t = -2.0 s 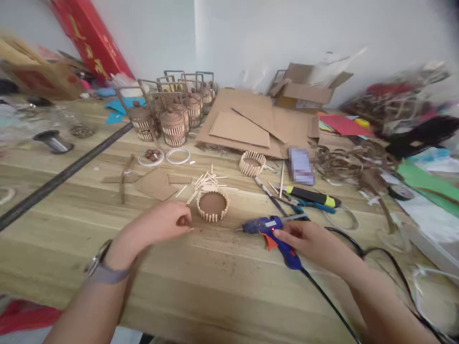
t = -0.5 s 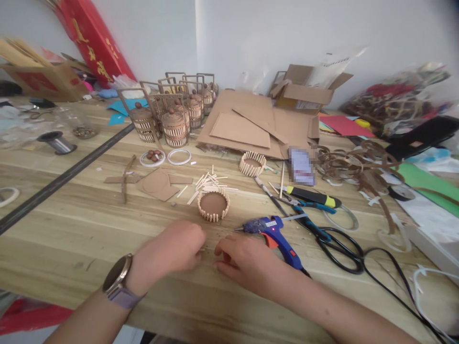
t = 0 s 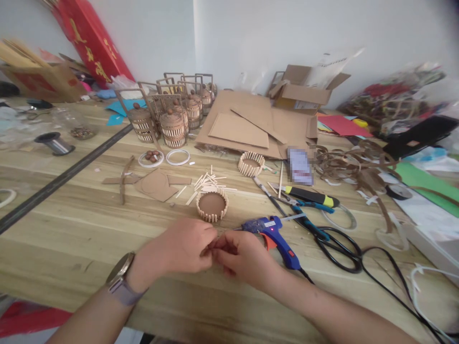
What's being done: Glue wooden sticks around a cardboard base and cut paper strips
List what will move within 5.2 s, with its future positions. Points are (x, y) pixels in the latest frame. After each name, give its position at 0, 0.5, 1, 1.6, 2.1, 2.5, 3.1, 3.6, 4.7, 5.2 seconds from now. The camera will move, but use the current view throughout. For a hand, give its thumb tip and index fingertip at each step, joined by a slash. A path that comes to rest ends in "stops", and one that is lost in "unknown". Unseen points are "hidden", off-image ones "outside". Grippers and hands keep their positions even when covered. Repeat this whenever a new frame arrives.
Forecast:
short wooden stick: (213, 247) (227, 224) hidden hidden hidden hidden hidden hidden hidden hidden
left hand: (208, 251)/(206, 252) (216, 226)/(210, 181) (215, 223)/(212, 180) (214, 221)/(213, 180) (212, 221)/(210, 179) (212, 222)/(212, 181) (205, 197)/(200, 184) (200, 194)/(207, 186) (201, 228)/(206, 183) (206, 223)/(207, 178)
right hand: (218, 256)/(212, 262) (235, 217)/(237, 223) (221, 214)/(222, 214) (220, 212)/(218, 209) (221, 210)/(221, 211) (219, 211)/(222, 213) (234, 212)/(222, 207) (221, 215)/(219, 218) (237, 201)/(228, 185) (278, 248)/(281, 247)

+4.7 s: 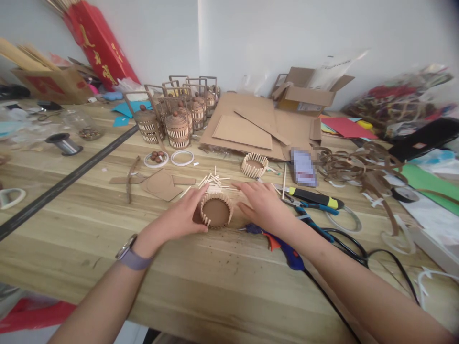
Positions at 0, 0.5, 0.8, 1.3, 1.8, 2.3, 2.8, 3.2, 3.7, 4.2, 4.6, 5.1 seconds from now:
blue hot glue gun: (275, 239) (275, 232) (277, 220) (261, 226) (256, 233) (256, 234) (256, 234) (255, 234) (261, 231) (255, 237) (256, 243) (256, 243)
left hand: (206, 227)/(211, 183) (210, 223)/(211, 178) (212, 230)/(212, 180) (215, 228)/(205, 177) (216, 226)/(206, 177) stops
right hand: (241, 201)/(232, 186) (282, 249)/(285, 248) (282, 239)/(280, 227) (250, 240)/(249, 240) (248, 244)/(246, 243) (249, 245)/(246, 243) (251, 244)/(249, 246) (249, 244)/(249, 246) (252, 239)/(258, 246) (256, 240)/(273, 253) (237, 191)/(234, 189) (244, 197)/(239, 197)

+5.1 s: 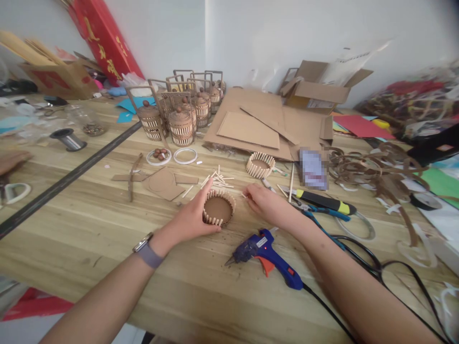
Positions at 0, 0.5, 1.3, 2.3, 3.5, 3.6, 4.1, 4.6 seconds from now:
blue hot glue gun: (263, 248) (263, 248) (263, 248) (263, 248) (278, 221) (280, 218) (274, 228) (268, 233)
short wooden stick: (244, 196) (228, 225) (223, 222) hidden hidden hidden hidden hidden
right hand: (248, 198)/(243, 198) (231, 223)/(227, 227) (224, 220)/(223, 222) (223, 220)/(224, 221) (278, 243)/(281, 239) (275, 243)/(277, 237) (258, 238)/(263, 243) (255, 238)/(248, 232)

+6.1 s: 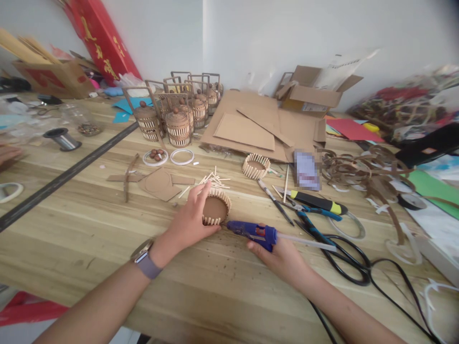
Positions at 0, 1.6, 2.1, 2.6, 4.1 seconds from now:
blue hot glue gun: (260, 234) (260, 250) stops
round cardboard base ringed with sticks: (216, 208) (177, 174) (206, 195) (218, 205) (216, 205)
pile of short wooden sticks: (212, 180) (215, 178) (234, 189) (247, 192) (247, 192)
short wooden stick: hidden hidden hidden (222, 163) (224, 216)
left hand: (216, 225)/(210, 179) (190, 188)/(152, 151) (213, 209)/(196, 170) (218, 222)/(217, 182) (222, 224)/(216, 180)
right hand: (247, 239)/(242, 234) (180, 205)/(178, 195) (227, 196)/(229, 194) (217, 173)/(219, 166) (223, 216)/(223, 219)

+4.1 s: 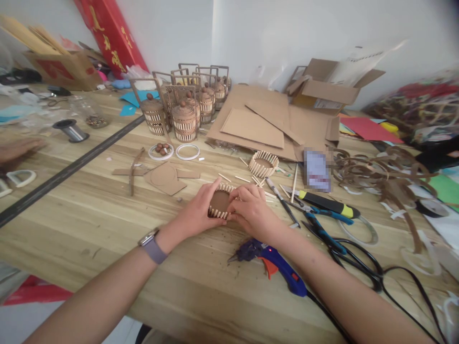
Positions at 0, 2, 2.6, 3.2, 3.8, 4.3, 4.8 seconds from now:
blue hot glue gun: (265, 254) (265, 254) (265, 254) (314, 234) (276, 230) (268, 230) (267, 230)

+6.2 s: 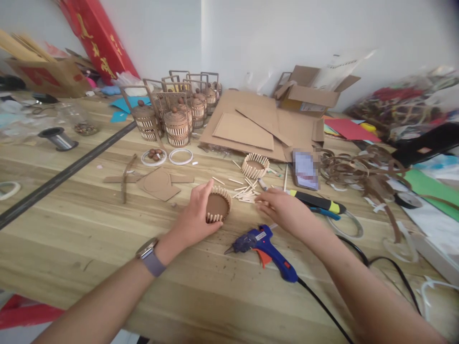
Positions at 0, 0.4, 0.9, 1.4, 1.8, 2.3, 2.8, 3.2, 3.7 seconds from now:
short wooden stick: hidden (246, 188) (214, 180) (219, 205) (226, 217) stops
right hand: (259, 206)/(256, 208) (249, 194)/(247, 198) (221, 186)/(211, 173) (222, 203)/(218, 200) (232, 214)/(229, 217) (230, 218)/(225, 219) (228, 218)/(225, 221) (228, 218)/(225, 221) (228, 218)/(226, 213)

